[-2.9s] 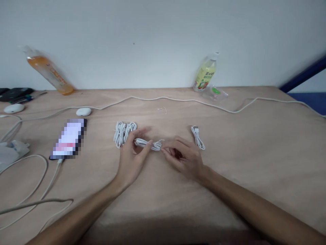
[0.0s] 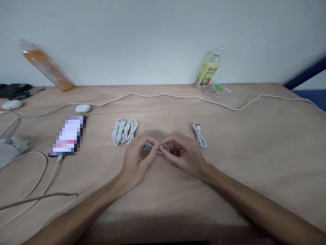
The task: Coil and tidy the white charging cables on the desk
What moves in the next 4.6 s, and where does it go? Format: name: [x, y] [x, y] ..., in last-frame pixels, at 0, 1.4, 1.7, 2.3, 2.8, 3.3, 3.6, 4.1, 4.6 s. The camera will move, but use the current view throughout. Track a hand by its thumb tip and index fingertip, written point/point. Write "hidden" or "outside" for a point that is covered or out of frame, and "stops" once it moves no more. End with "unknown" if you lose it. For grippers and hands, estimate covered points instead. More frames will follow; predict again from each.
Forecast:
right hand: [160, 148]/[161, 149] [165, 146]/[157, 146] [164, 146]/[159, 145] [164, 144]/[160, 145] [164, 143]/[161, 148] [163, 141]/[163, 145] [163, 142]/[163, 145] [161, 143]/[163, 146] [160, 143]/[164, 148]

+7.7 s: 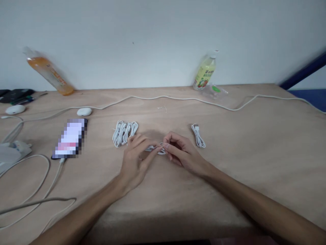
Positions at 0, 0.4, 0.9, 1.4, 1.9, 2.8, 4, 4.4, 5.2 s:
right hand: [161, 144]/[167, 150] [162, 144]/[166, 149] [162, 144]/[165, 149] [166, 137]/[166, 141] [161, 146]/[163, 150] [160, 145]/[161, 145] [161, 144]/[162, 149] [160, 148]/[164, 155] [161, 147]/[160, 150]

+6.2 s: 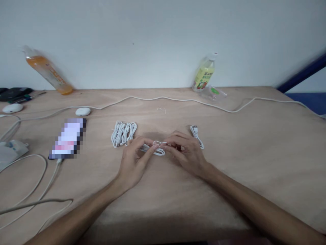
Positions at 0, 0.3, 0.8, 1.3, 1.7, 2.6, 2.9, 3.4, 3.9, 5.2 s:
white twist tie: [159, 142] [160, 141] [159, 143] [158, 140] [158, 140] [160, 143] [159, 143] [170, 136] stops
left hand: [157, 145]/[159, 148] [158, 145]/[158, 148] [156, 144]/[157, 148] [156, 144]/[158, 148] [156, 144]/[158, 148] [159, 147]/[159, 152] [157, 146]/[158, 151] [155, 145]/[157, 142] [156, 147]/[158, 147] [157, 148]/[160, 148]
right hand: [162, 145]/[162, 150] [161, 145]/[161, 148] [161, 146]/[160, 149] [159, 145]/[160, 148] [161, 141]/[162, 144] [164, 137]/[163, 139] [161, 143]/[163, 147] [174, 132]/[175, 138] [175, 136]/[176, 142] [173, 136]/[173, 139]

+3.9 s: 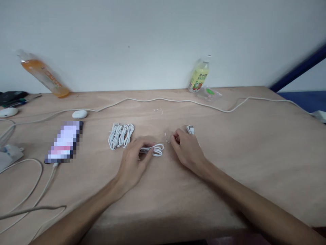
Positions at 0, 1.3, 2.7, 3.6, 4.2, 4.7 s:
white charging cable: [151, 150] [153, 153] [155, 159] [154, 150] stops
left hand: [153, 148]/[156, 148] [154, 149]/[158, 149] [150, 148]/[152, 142] [158, 148]/[162, 146] [157, 143]/[148, 145] [152, 142]/[151, 144]
right hand: [173, 136]/[173, 142] [171, 137]/[171, 139] [154, 163]/[156, 157] [154, 157]/[153, 159] [162, 150]/[164, 156] [168, 148]/[168, 147]

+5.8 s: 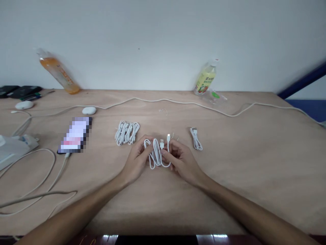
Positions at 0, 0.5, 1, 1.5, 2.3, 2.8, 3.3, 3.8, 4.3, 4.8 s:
white charging cable: [156, 152] [159, 151] [159, 153] [159, 155] [158, 161] [157, 160] [162, 160] [162, 158] [161, 158] [165, 156]
left hand: [161, 143]/[158, 146] [163, 145]/[157, 133] [165, 150]/[167, 146] [170, 151]/[171, 165] [165, 152]/[170, 146] [164, 147]/[162, 145] [165, 146]/[160, 145] [162, 142]/[156, 144] [159, 139]/[154, 145] [162, 143]/[158, 150]
right hand: [160, 151]/[161, 153] [163, 146]/[165, 149] [169, 144]/[164, 145] [164, 148]/[165, 152] [159, 155]/[165, 160] [160, 157]/[165, 146] [160, 152]/[164, 147] [164, 144]/[164, 148] [164, 147]/[159, 135] [168, 139]/[168, 143]

